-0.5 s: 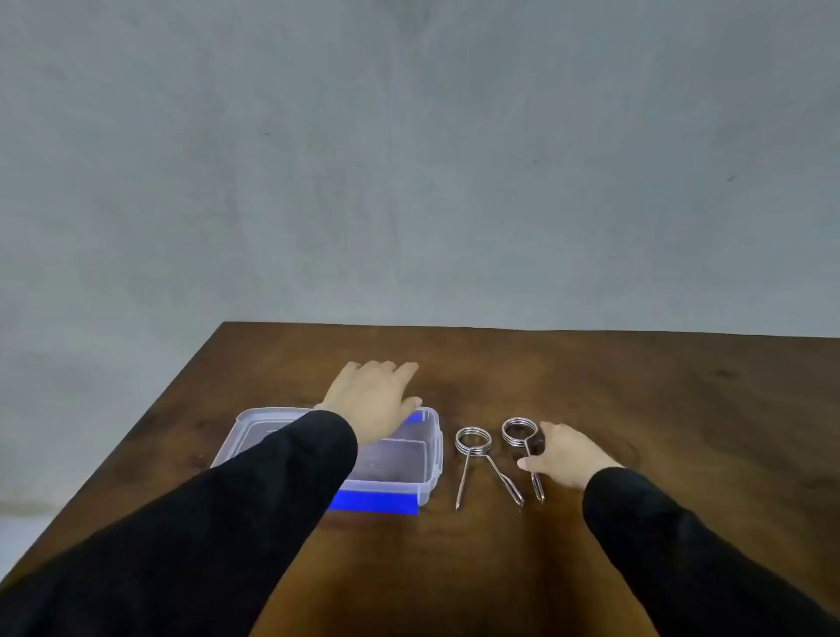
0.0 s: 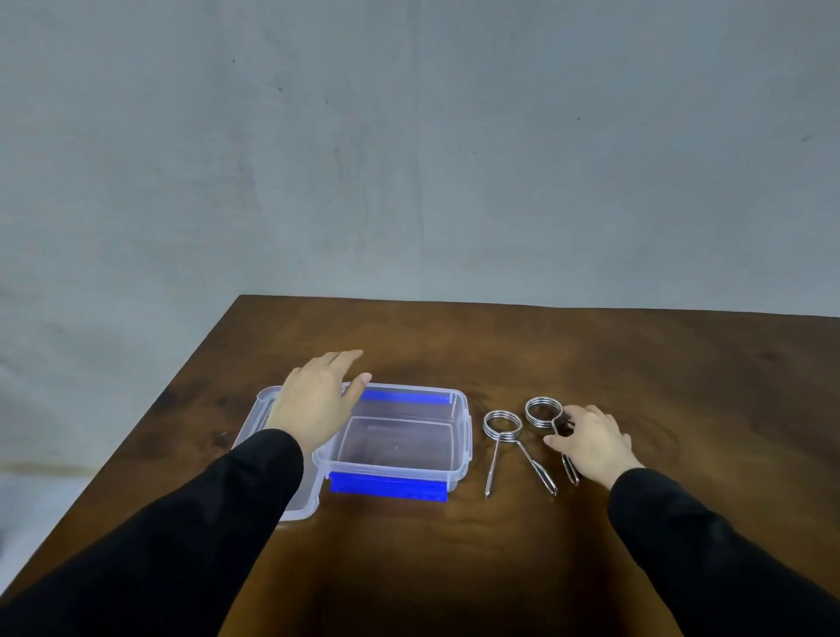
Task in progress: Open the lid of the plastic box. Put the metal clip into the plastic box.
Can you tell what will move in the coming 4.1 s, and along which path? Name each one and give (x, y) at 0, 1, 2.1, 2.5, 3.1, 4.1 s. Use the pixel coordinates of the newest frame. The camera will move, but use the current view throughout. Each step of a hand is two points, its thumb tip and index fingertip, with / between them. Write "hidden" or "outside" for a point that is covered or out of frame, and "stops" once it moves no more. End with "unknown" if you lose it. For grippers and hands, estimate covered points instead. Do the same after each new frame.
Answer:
metal spring clip: (511, 445) (366, 443) (369, 445) (369, 445) (369, 445) hidden
metal spring clip: (553, 428) (553, 428) (553, 428) (530, 434) (455, 374) (379, 451)
left hand: (366, 371)/(358, 349) (316, 426)/(323, 399) (318, 425)/(327, 398) (320, 424)/(330, 407) (319, 426)/(325, 398) (318, 427)/(325, 399)
right hand: (547, 435)/(562, 411) (370, 453)/(361, 425) (473, 471)/(523, 441) (504, 459)/(530, 418) (442, 405)/(431, 350) (391, 460)/(368, 422)

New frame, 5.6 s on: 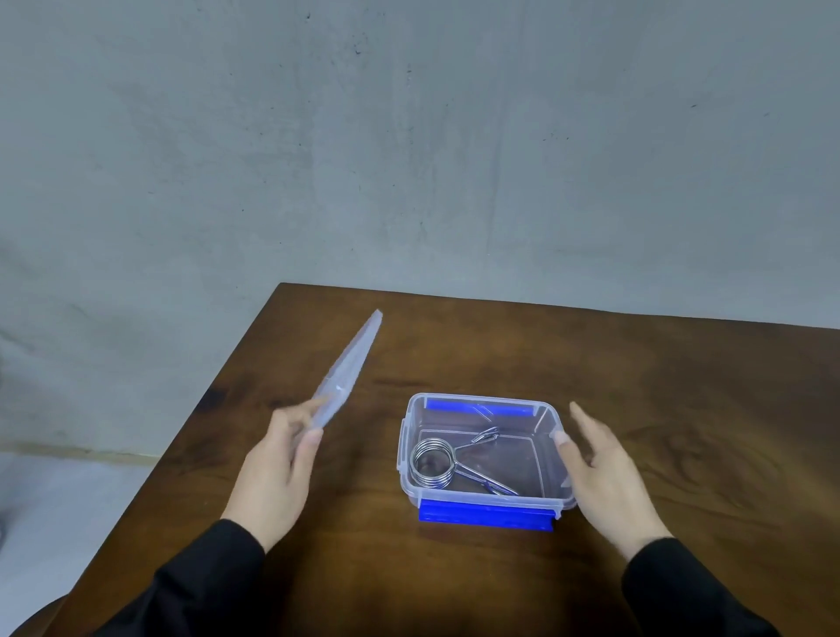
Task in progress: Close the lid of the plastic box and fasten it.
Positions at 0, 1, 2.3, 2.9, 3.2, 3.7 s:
clear plastic lid: (346, 370) (486, 446) stops
left hand: (321, 428)/(327, 425) (421, 427)/(416, 412) (445, 389)/(441, 393) (443, 541)/(443, 472) (439, 517)/(438, 471) (439, 494)/(440, 470)
right hand: (557, 432)/(568, 402) (557, 443)/(558, 441) (531, 391)/(527, 399) (528, 551)/(527, 481) (537, 532)/(528, 483) (548, 509)/(530, 483)

